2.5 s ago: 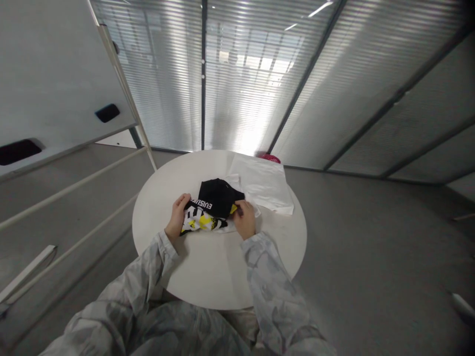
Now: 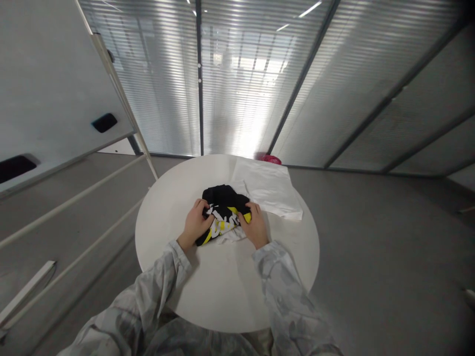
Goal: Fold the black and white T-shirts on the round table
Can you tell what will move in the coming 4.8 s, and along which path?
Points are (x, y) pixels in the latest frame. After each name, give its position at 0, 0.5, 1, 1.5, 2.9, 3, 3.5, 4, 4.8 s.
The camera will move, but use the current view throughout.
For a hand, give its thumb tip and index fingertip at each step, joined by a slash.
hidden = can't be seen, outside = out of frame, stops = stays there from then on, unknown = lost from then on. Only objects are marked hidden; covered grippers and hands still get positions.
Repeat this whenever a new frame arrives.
black T-shirt with yellow and white print: (223, 212) (222, 211) (222, 210) (221, 212) (221, 213) (222, 215) (218, 218) (217, 224) (181, 184)
white T-shirt: (232, 236) (232, 236) (232, 236) (232, 236) (232, 236) (232, 236) (232, 236) (232, 236) (226, 222)
left hand: (211, 215)/(210, 210) (212, 214)/(211, 211) (212, 216)/(212, 211) (212, 216)/(213, 211) (211, 213)/(210, 208) (205, 211)/(204, 210) (198, 206)/(197, 205) (214, 220)/(218, 213) (178, 176)/(174, 174)
right hand: (241, 213)/(244, 205) (240, 213)/(244, 206) (240, 212)/(243, 205) (239, 213)/(243, 205) (240, 218)/(244, 208) (241, 218)/(244, 211) (244, 223)/(243, 221) (241, 226)/(235, 221) (236, 222)/(235, 222)

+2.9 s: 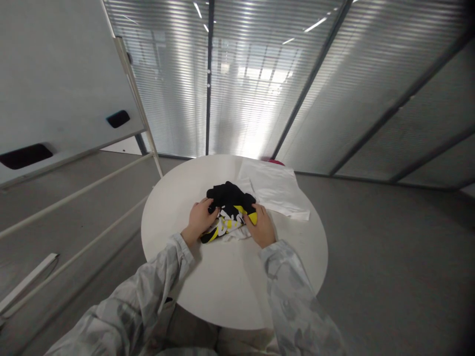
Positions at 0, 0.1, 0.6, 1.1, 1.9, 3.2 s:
black T-shirt with yellow and white print: (228, 209) (228, 211) (225, 213) (223, 220) (188, 179) (186, 199)
white T-shirt: (237, 234) (237, 234) (237, 234) (237, 234) (232, 218) (193, 178)
left hand: (218, 209)/(217, 204) (212, 206)/(211, 205) (205, 200)/(204, 199) (220, 216)/(224, 209) (186, 171)/(182, 169) (174, 185)/(175, 181)
right hand: (246, 214)/(251, 205) (247, 215)/(250, 208) (251, 219)/(250, 216) (248, 221)/(242, 216) (243, 218)/(242, 218) (207, 172)/(207, 167)

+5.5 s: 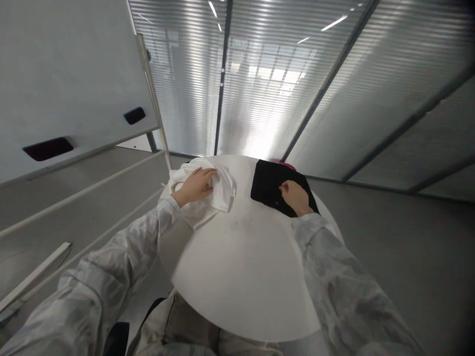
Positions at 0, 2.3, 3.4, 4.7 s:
white T-shirt: (206, 190) (195, 173) stops
plain black T-shirt: (281, 187) (210, 153) stops
black T-shirt with striped logo: hidden (238, 119) (227, 178) (232, 179)
left hand: (210, 188)/(219, 174) (218, 190)/(223, 180) (210, 185)/(201, 169) (137, 297)/(138, 284)
right hand: (280, 184)/(283, 189) (250, 68)/(248, 73) (225, 179)/(234, 168) unknown

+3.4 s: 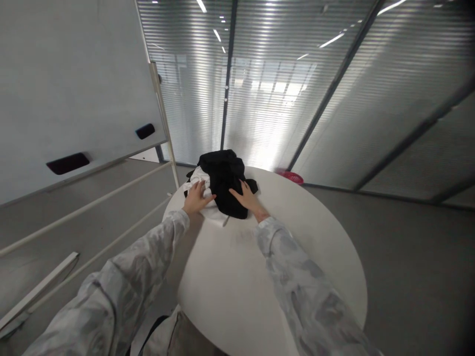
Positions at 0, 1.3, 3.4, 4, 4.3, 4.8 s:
plain black T-shirt: (214, 168) (214, 168) (214, 168) (214, 168) (224, 170) (228, 177)
black T-shirt with striped logo: (233, 190) (238, 190) (238, 190) (236, 188) (240, 192) (248, 196)
left hand: (216, 196)/(207, 181) (141, 314)/(143, 300) (158, 236)/(145, 249) (216, 181)/(204, 174) (209, 185)/(207, 181) (216, 213)/(221, 182)

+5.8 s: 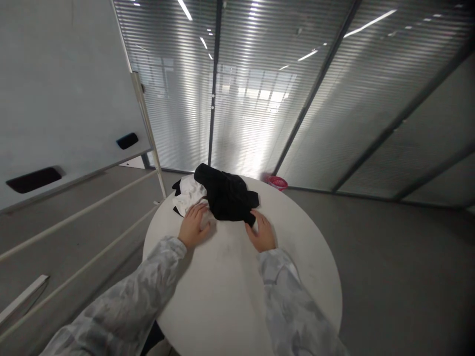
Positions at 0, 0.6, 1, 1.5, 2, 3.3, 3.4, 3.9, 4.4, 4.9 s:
left hand: (209, 222)/(210, 209) (222, 261)/(223, 235) (222, 256)/(222, 233) stops
right hand: (248, 223)/(251, 210) (248, 258)/(251, 236) stops

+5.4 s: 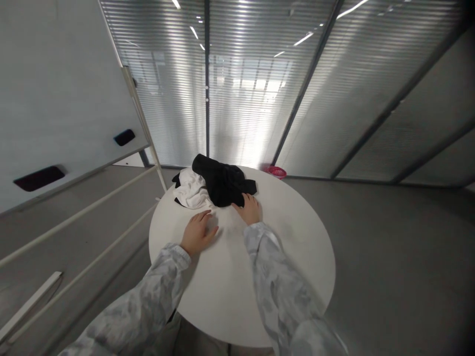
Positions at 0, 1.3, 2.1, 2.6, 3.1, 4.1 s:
black T-shirt with striped logo: (236, 188) (262, 200) (245, 211) stops
left hand: (216, 228)/(215, 217) (217, 206)/(219, 204) (228, 223)/(232, 220) (221, 214)/(228, 209) (204, 202)/(208, 195) (223, 219)/(224, 218)
right hand: (237, 202)/(242, 195) (278, 208)/(281, 203) (252, 214)/(247, 210) (258, 210)/(254, 207) (286, 206)/(283, 199) (263, 207)/(263, 206)

